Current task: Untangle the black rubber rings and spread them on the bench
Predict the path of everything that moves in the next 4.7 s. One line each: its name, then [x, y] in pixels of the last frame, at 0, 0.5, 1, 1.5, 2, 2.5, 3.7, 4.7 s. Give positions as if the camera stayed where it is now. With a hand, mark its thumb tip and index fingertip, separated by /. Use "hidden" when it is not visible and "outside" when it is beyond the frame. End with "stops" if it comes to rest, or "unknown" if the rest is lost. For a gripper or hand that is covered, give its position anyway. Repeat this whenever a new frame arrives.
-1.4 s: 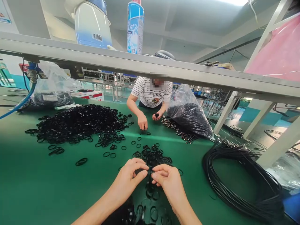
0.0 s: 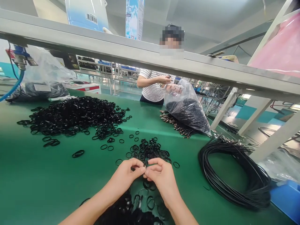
tangled black rubber rings: [145, 168] [146, 169] [143, 170] [143, 164] [146, 170] [148, 182] hidden hidden
tangled black rubber rings: hidden hidden hidden hidden hidden hidden [159, 163] [169, 184]
left hand: [146, 168]/[145, 172] [147, 171]/[145, 175] [142, 171]/[142, 174] [142, 168]/[146, 167] [144, 164]/[143, 171] [131, 156]/[132, 147] [137, 156]/[137, 161] unknown
right hand: [145, 171]/[148, 164] [147, 171]/[148, 166] [149, 175]/[145, 166] [151, 169]/[149, 165] [151, 169]/[150, 166] [164, 162]/[160, 163] [161, 164]/[155, 160] [170, 184]/[165, 179]

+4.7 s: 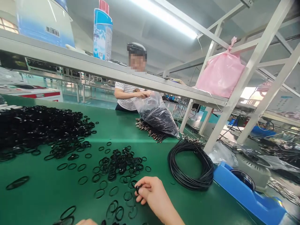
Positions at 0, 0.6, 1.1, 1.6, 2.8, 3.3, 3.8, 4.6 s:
tangled black rubber rings: [138, 189] [139, 193] [129, 165] [122, 173] [120, 173] [117, 175] [113, 177] [121, 171]
black rubber ring: hidden [116, 187] [111, 164] [114, 171] [112, 175] hidden hidden hidden
right hand: [140, 189]/[135, 186] [132, 190]/[132, 185] [126, 162]/[127, 161] [119, 172]/[119, 172] [123, 173]/[119, 167] unknown

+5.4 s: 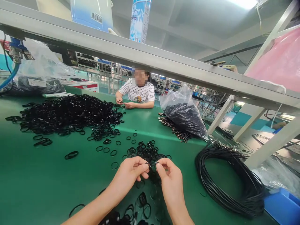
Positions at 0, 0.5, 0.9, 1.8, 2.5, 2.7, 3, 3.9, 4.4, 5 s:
tangled black rubber rings: hidden hidden [147, 169] [149, 169] [145, 202] hidden hidden hidden hidden hidden
bunch of black rubber rings: hidden hidden hidden hidden hidden hidden hidden [89, 210] [151, 171] [142, 167]
left hand: [151, 164]/[151, 170] [138, 172]/[137, 175] [147, 175]/[146, 177] [145, 171]/[146, 168] [139, 171]/[145, 170] [144, 175]/[149, 175] [144, 173]/[148, 176] outside/[97, 212] [157, 167]/[157, 165] [149, 157]/[151, 164]
right hand: [159, 164]/[156, 167] [164, 171]/[163, 168] [149, 173]/[148, 176] [155, 169]/[151, 166] [158, 197]/[152, 203] [159, 181]/[155, 182] [167, 174]/[159, 165] outside/[153, 215] [158, 170]/[152, 168] [165, 170]/[156, 163]

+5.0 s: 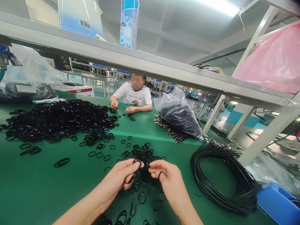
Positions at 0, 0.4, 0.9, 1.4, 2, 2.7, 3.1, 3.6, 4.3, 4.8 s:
bunch of black rubber rings: [135, 171] [141, 174] [141, 172] [143, 170] [143, 169] [145, 175] [145, 175] [149, 174] [145, 179] [153, 175]
black rubber ring: [160, 176] [147, 180] [152, 177] [152, 174] [152, 174] [150, 176] [151, 176] [153, 173] [152, 179] [157, 178]
left hand: [141, 161]/[144, 168] [145, 173]/[146, 175] [145, 170]/[141, 171] [143, 162]/[146, 165] [142, 163]/[140, 168] [144, 171]/[145, 172] [144, 174]/[144, 180] [134, 160]/[131, 163] [143, 176]/[143, 184] [134, 161]/[131, 170]
right hand: [158, 173]/[149, 167] [145, 177]/[140, 173] [146, 175]/[148, 177] [146, 170]/[147, 172] [148, 169]/[150, 164] [147, 172]/[144, 174] [146, 170]/[144, 172] [150, 169]/[149, 170] [147, 176]/[147, 174] [150, 172]/[152, 171]

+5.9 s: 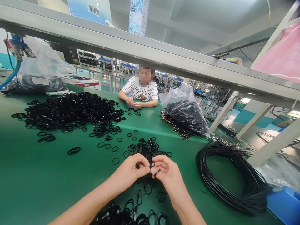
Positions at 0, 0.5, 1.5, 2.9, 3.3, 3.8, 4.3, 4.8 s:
tangled black rubber rings: hidden hidden [150, 167] [158, 185] hidden hidden hidden hidden
left hand: [150, 167]/[150, 170] [135, 177]/[141, 183] [149, 169]/[148, 173] [154, 187]/[157, 187] [150, 166]/[152, 168] [155, 172]/[150, 179] [144, 164]/[137, 166] [156, 174]/[155, 180]
right hand: [151, 169]/[153, 161] [167, 171]/[157, 175] [154, 167]/[151, 168] [168, 182]/[161, 187] [164, 169]/[159, 167] [158, 167]/[154, 167] [157, 192]/[154, 190] [159, 174]/[155, 178]

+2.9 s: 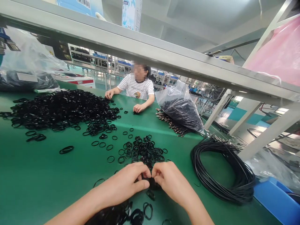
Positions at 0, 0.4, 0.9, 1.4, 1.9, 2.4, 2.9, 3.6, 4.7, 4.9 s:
tangled black rubber rings: hidden hidden hidden hidden [149, 171] [147, 162] [148, 166] stops
left hand: [148, 183]/[151, 183] [144, 164]/[146, 165] [149, 169]/[144, 176] [139, 161]/[131, 164] [150, 171]/[149, 176] [145, 160]/[145, 162] [144, 164]/[145, 165] [144, 166]/[149, 171] [148, 165]/[148, 170] [146, 165]/[147, 169]
right hand: [162, 178]/[156, 183] [158, 165]/[154, 163] [152, 164]/[149, 164] [152, 188]/[149, 187] [154, 171]/[149, 175] [158, 160]/[151, 159] [150, 165]/[153, 161] [148, 167]/[151, 162] [150, 163]/[149, 160] [149, 164]/[148, 160]

